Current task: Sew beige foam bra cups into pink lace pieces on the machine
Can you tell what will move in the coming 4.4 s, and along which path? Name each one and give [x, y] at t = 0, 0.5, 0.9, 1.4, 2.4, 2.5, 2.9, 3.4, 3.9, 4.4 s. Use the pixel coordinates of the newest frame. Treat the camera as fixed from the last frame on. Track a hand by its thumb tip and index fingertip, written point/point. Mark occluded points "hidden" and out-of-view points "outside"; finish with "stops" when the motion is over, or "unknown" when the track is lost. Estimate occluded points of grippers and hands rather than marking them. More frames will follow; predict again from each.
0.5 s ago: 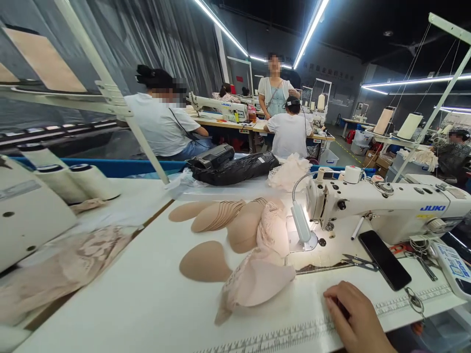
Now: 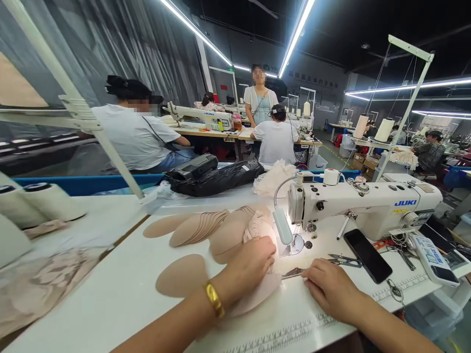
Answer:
pink lace bra piece with foam cups: [258, 270] [265, 272] [266, 273] [264, 271] [263, 271] [263, 271] [266, 272] [267, 276] stops
left hand: [272, 251]/[267, 263] [282, 250]/[287, 256] [286, 245]/[290, 257] [288, 241]/[288, 254] [287, 240]/[286, 253] [288, 238]/[288, 250] [286, 248]/[291, 260] [284, 244]/[286, 258] [283, 243]/[287, 255] [283, 248]/[290, 254]
right hand: [308, 281]/[301, 282] [300, 257]/[294, 258] [303, 258]/[300, 263] [304, 253]/[301, 259] [305, 252]/[303, 260] [305, 251]/[303, 260] [304, 253]/[296, 256] [306, 256]/[300, 261] stops

